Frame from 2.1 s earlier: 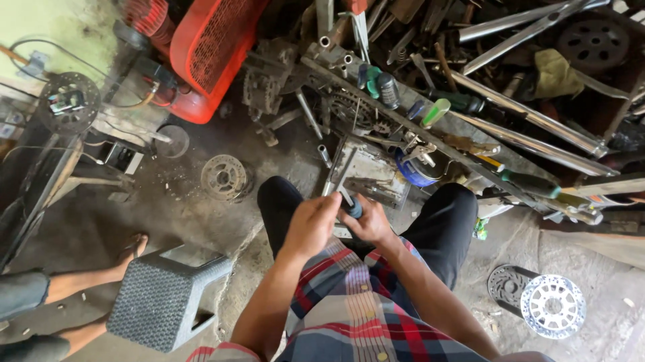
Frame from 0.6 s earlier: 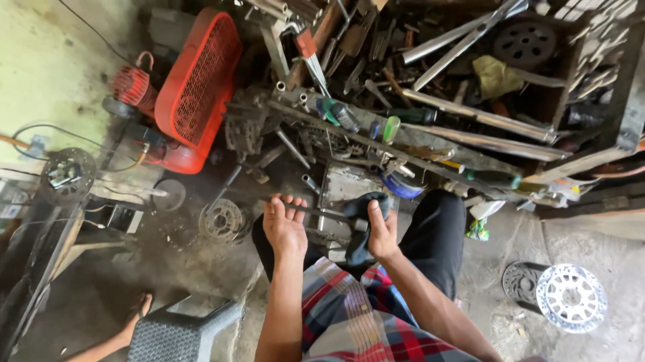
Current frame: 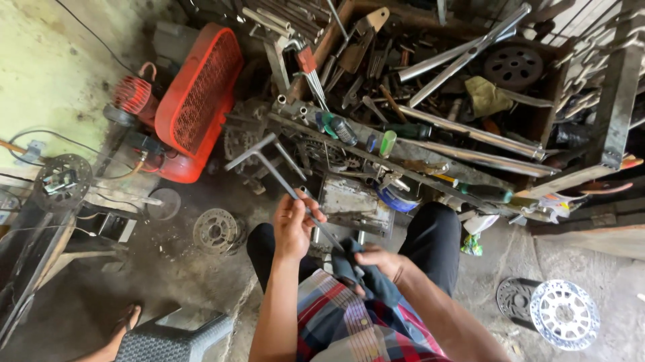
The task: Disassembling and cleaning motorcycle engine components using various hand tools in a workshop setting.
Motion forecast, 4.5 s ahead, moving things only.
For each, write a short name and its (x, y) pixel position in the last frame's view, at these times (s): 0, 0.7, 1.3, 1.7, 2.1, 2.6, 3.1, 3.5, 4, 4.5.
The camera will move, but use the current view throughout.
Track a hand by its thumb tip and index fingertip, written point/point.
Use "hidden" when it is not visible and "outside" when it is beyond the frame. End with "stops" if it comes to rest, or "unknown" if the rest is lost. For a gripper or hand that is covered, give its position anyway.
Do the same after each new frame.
steel T-handle socket wrench: (292, 193) (305, 196) (303, 189) (310, 199) (310, 213) (327, 229) (324, 221) (306, 202) (305, 218) (310, 238)
dark blue-grey rag: (361, 271) (363, 265) (366, 252) (369, 261) (367, 235) (393, 241) (393, 232) (329, 223) (350, 218) (346, 232)
left hand: (296, 202)/(302, 197) (309, 201)/(311, 196) (325, 206)/(317, 189) (316, 212)/(320, 197) (314, 214)/(314, 205) (274, 223)/(275, 224) (276, 242)/(283, 250) (286, 237)/(290, 244) (292, 236)/(292, 244) (289, 238)/(282, 253)
right hand: (359, 250)/(338, 255) (357, 237)/(342, 263) (353, 237)/(348, 239) (358, 246)/(351, 247) (361, 242)/(365, 234) (387, 240)/(391, 233) (419, 216)/(396, 216) (340, 216)/(346, 202) (345, 204)/(350, 200) (338, 219)/(347, 214)

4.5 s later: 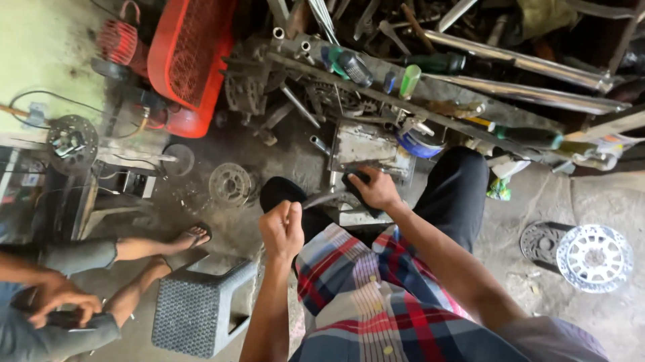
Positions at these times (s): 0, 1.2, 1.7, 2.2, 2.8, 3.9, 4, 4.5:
steel T-handle socket wrench: (321, 199) (332, 184) (339, 207) (359, 180) (329, 163) (328, 186) (329, 185) (331, 192)
dark blue-grey rag: (359, 189) (377, 180) (358, 219) (358, 207) (355, 190) (330, 188) (333, 193) (338, 200)
left hand: (297, 203)/(292, 219) (277, 186)/(286, 206) (311, 188)/(306, 210) (336, 166)/(330, 182) (302, 144)/(305, 172) (325, 214)/(334, 199) (333, 210)/(339, 199) (340, 185)/(333, 180)
right hand: (350, 176)/(359, 169) (392, 157)/(389, 152) (348, 195)/(343, 201) (352, 174)/(338, 183) (351, 158)/(333, 175) (328, 208)/(321, 184) (329, 209)/(322, 185) (331, 214)/(330, 198)

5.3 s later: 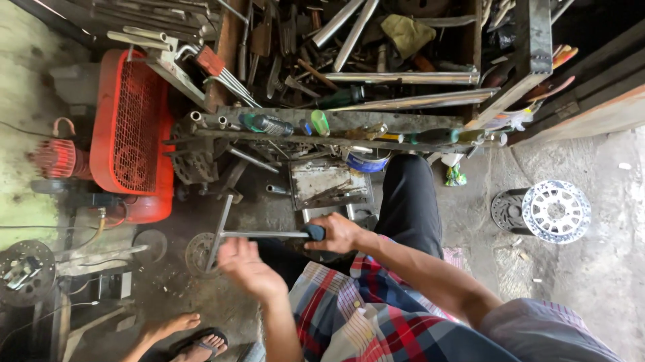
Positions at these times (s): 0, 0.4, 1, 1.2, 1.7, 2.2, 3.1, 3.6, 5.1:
steel T-handle socket wrench: (264, 234) (251, 248) (257, 255) (258, 255) (264, 231) (276, 240) (308, 223) (325, 228) (316, 256)
dark blue-grey rag: (316, 236) (315, 240) (317, 227) (321, 227) (335, 235) (345, 234) (318, 199) (343, 206) (359, 244)
left hand: (221, 269)/(223, 244) (247, 240)/(254, 236) (246, 265)/(253, 250) (244, 264)/(252, 249) (233, 238)/(256, 232) (234, 235)/(257, 234) (306, 228)/(302, 230) (329, 236)/(325, 234) (327, 260)/(308, 249)
right hand: (308, 249)/(312, 234) (307, 252)/(301, 232) (317, 206)/(311, 214) (319, 202)/(315, 214) (336, 209)/(328, 225) (347, 200)/(335, 225) (309, 198)/(313, 191) (338, 175)/(337, 198) (343, 240)/(343, 251)

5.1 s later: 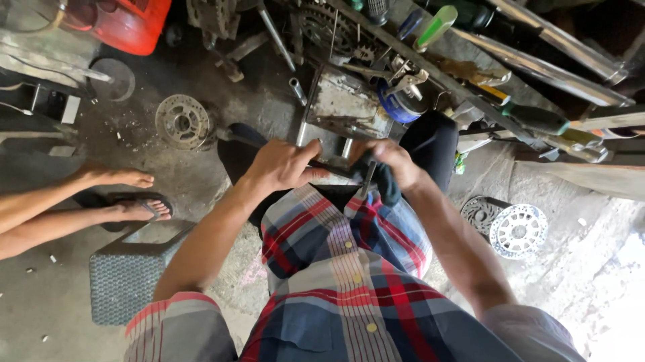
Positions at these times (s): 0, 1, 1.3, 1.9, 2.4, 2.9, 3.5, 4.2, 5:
steel T-handle socket wrench: (321, 166) (322, 152) (319, 144) (260, 98) (292, 77) (323, 93) (338, 88) (311, 111) (289, 115)
dark blue-grey rag: (377, 176) (363, 183) (366, 158) (411, 142) (288, 92) (311, 97) (327, 71) (310, 100) (342, 139)
left hand: (326, 176)/(311, 156) (326, 163)/(309, 157) (333, 152)/(317, 148) (273, 111)/(283, 121) (291, 107)/(308, 121) (312, 123)/(331, 145) (332, 120)/(327, 136) (298, 134)/(296, 114) (256, 94)/(243, 103)
right hand: (367, 164)/(352, 175) (361, 142)/(344, 163) (379, 125)/(369, 148) (433, 120)/(417, 120) (336, 99)/(307, 29) (316, 113)/(313, 78) (301, 98)/(324, 64) (293, 126)/(302, 107) (342, 144)/(326, 127)

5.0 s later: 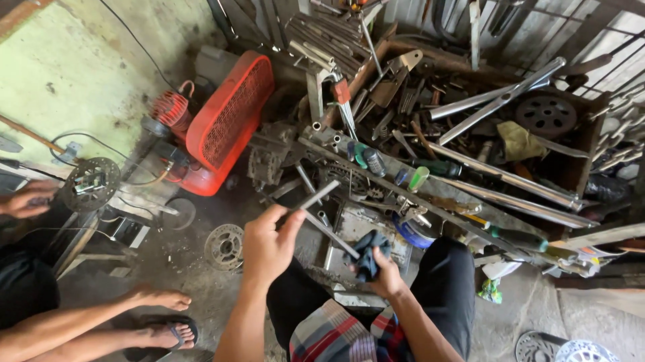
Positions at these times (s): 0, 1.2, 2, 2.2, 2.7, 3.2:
steel T-handle socket wrench: (328, 231) (297, 215) (281, 203) (277, 200) (282, 191) (263, 164)
dark blue-grey rag: (370, 253) (441, 157) (415, 175) (414, 179) (426, 163) (405, 151)
left hand: (308, 215)/(298, 221) (255, 227)/(250, 225) (269, 207)/(254, 211) (267, 198)/(253, 202) (271, 189)/(255, 191) (245, 154)/(231, 161)
right hand: (369, 258)/(357, 244) (447, 169)/(476, 133) (402, 198)/(417, 150) (402, 199)/(411, 153) (421, 162)/(430, 137) (391, 163)/(403, 137)

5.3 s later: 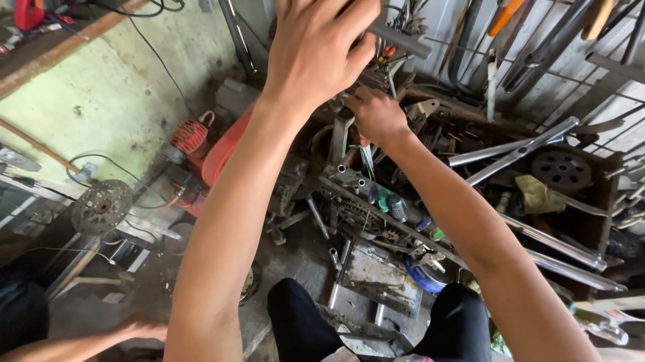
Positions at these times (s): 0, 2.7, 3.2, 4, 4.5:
steel T-handle socket wrench: (378, 45) (339, 109) (351, 121) (347, 125) (347, 125)
long steel T-handle wrench: hidden hidden hidden (361, 296) (342, 320)
left hand: (369, 33)/(371, 8) (333, 118)/(337, 112) (346, 138)/(352, 119) (355, 333)/(315, 300) (344, 330)/(342, 316)

